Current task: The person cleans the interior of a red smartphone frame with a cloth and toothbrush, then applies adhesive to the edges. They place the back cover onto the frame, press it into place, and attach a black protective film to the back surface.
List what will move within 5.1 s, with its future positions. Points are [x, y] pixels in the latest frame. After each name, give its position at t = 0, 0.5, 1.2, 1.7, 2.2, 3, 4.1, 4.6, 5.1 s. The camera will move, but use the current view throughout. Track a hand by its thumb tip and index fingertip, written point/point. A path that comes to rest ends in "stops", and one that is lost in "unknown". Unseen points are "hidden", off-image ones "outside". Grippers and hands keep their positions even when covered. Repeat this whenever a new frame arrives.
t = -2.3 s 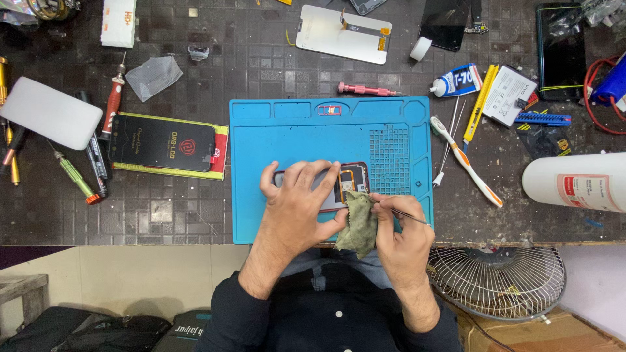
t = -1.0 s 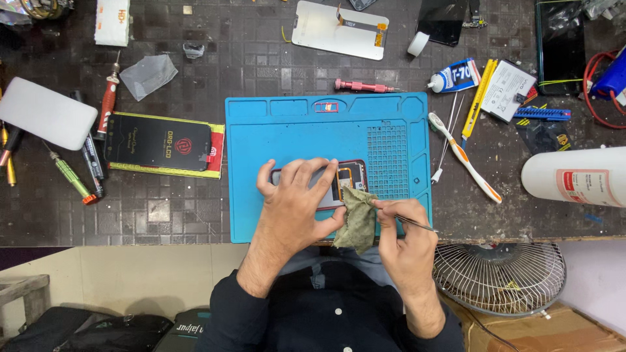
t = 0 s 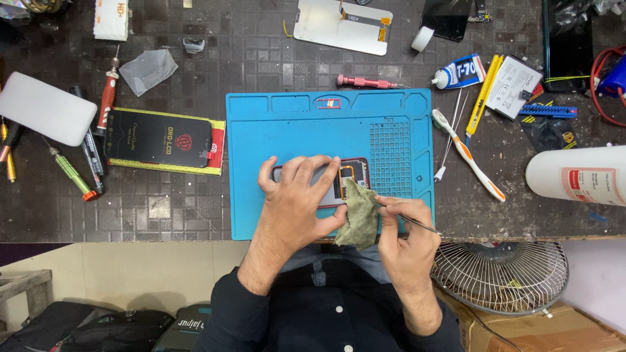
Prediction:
red smartphone frame: [325, 183] [324, 183] [323, 184] [323, 184] [324, 183] [325, 183] [341, 190] stops
green cleaning cloth: [358, 215] [356, 216] [357, 216] [357, 216] [359, 215] [413, 226] [380, 226] stops
metal tweezers: [411, 220] [401, 217] [402, 210] [399, 207] [415, 204] [451, 216] [391, 182] [404, 190] [403, 192]
left hand: [345, 207]/[336, 163] [345, 207]/[336, 161] [345, 207]/[336, 161] [345, 207]/[336, 161] [344, 206]/[337, 161] [347, 212]/[335, 159] [360, 214]/[352, 161] stops
right hand: [382, 207]/[391, 206] [376, 203]/[381, 203] [378, 197]/[380, 197] [376, 194]/[380, 195] [406, 210]/[407, 200] [436, 224]/[441, 230] [391, 207]/[379, 193] [393, 206]/[382, 195] [390, 208]/[379, 199]

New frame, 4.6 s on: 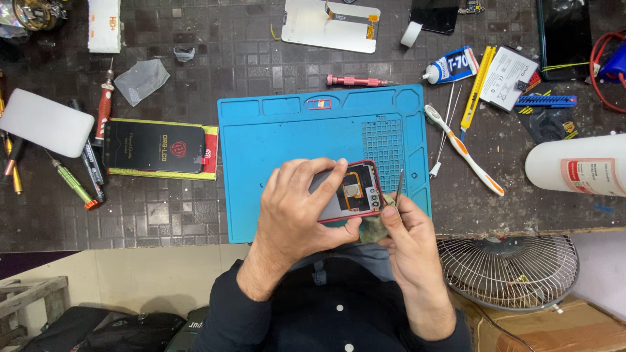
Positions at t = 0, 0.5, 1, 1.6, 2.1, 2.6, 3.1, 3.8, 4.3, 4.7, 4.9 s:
red smartphone frame: [334, 193] [332, 194] [330, 195] [329, 198] [329, 193] [325, 182] [331, 179] [327, 186] stops
green cleaning cloth: [373, 227] [372, 226] [373, 228] [374, 232] [383, 230] [408, 218] stops
metal tweezers: [399, 190] [399, 192] [398, 192] [404, 194] [416, 194] [450, 189] stops
left hand: [354, 215]/[342, 163] [352, 214]/[341, 165] [352, 218]/[340, 167] [352, 219]/[340, 169] [354, 212]/[335, 164] [348, 195]/[315, 149] [352, 194]/[327, 146] [319, 210]/[295, 167] [312, 222]/[288, 184] [313, 224]/[291, 187] [313, 221]/[289, 180]
right hand: [389, 206]/[377, 195] [386, 208]/[376, 200] [385, 208]/[372, 198] [385, 208]/[375, 202] [400, 212]/[390, 213] [430, 202]/[422, 203] stops

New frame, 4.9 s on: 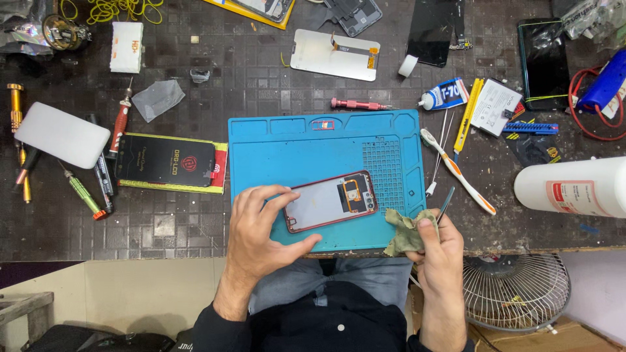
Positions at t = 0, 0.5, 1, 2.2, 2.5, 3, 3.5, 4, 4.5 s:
red smartphone frame: [329, 201] [330, 202] [328, 205] [324, 205] [322, 205] [320, 205] [320, 202] [313, 190] [310, 190]
green cleaning cloth: [405, 233] [422, 211] [379, 188] [372, 188] [372, 187] [374, 188] [433, 188] stops
metal tweezers: [445, 204] [465, 210] [398, 197] [377, 198] [394, 193] [383, 199] [462, 193] [452, 203] [463, 196]
left hand: [316, 237]/[294, 196] [314, 237]/[290, 185] [313, 237]/[291, 187] [314, 232]/[292, 189] [311, 231]/[288, 189] [311, 231]/[286, 189] [311, 228]/[283, 186] [305, 215]/[274, 174] [179, 183]/[168, 144]
right hand: [425, 218]/[418, 220] [436, 221]/[440, 207] [392, 212]/[396, 186] [378, 209]/[385, 195] [395, 199]/[402, 194] [386, 208]/[392, 201] [450, 193]/[454, 202] [442, 195]/[447, 200] [454, 195]/[453, 195]

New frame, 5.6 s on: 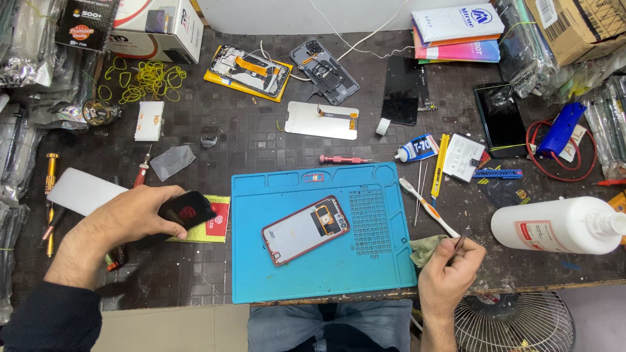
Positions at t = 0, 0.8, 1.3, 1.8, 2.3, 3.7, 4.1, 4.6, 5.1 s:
green cleaning cloth: [426, 249] [441, 237] [311, 261] [315, 243] [345, 239] [399, 216] stops
metal tweezers: [457, 246] [484, 244] [313, 294] [318, 275] [355, 276] [387, 215] [388, 219] stops
black ORG-LCD screen panel: [182, 212] [248, 226] [327, 265] [327, 272] [323, 268] [308, 259] [301, 257] [227, 244] [198, 232]
left hand: [188, 237]/[184, 207] [211, 191]/[262, 191] [282, 220]/[338, 225] [281, 227]/[344, 240] [284, 220]/[352, 235] [294, 230]/[326, 231] [284, 232]/[317, 230] [212, 229]/[231, 215] [185, 219]/[190, 210]
right hand: [446, 240]/[452, 245] [445, 244]/[457, 231] [316, 267]/[308, 257] [329, 246]/[313, 231] [354, 249]/[345, 234] [397, 241]/[397, 221] [382, 250]/[399, 228] [375, 284]/[392, 269] [378, 282]/[391, 269]

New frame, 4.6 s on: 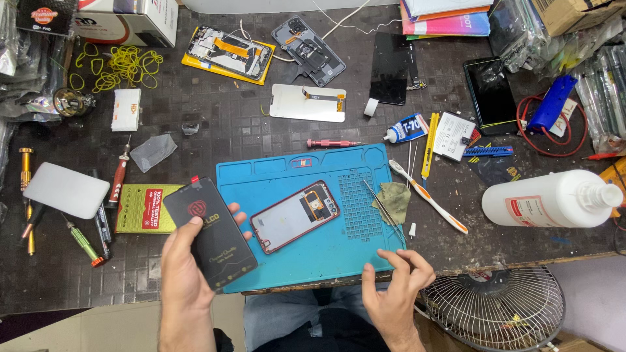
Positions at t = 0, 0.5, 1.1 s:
black ORG-LCD screen panel: [210, 234] [180, 223] [165, 218]
left hand: [197, 219]/[217, 204] [169, 210]/[174, 200] [163, 201]/[141, 193]
right hand: [367, 268]/[383, 253] [370, 266]/[383, 253] [380, 269]/[395, 257]

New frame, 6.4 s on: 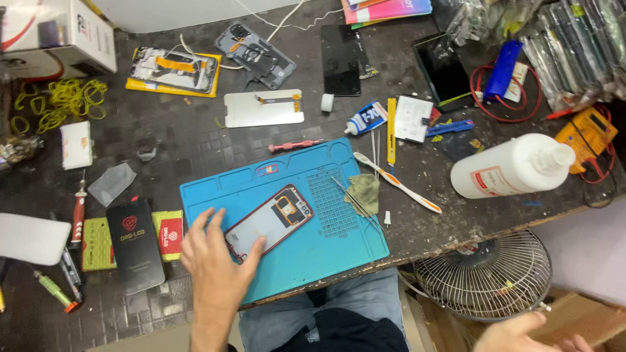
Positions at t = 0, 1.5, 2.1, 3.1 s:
red smartphone frame: [268, 224] [278, 223] [210, 221] [256, 219]
green cleaning cloth: [363, 194] [373, 218] [383, 199] [383, 199]
metal tweezers: [350, 198] [418, 229] [433, 235] [418, 178]
left hand: [261, 242]/[218, 213] [252, 222]/[248, 215] [213, 229]/[205, 215] [247, 234]/[273, 198]

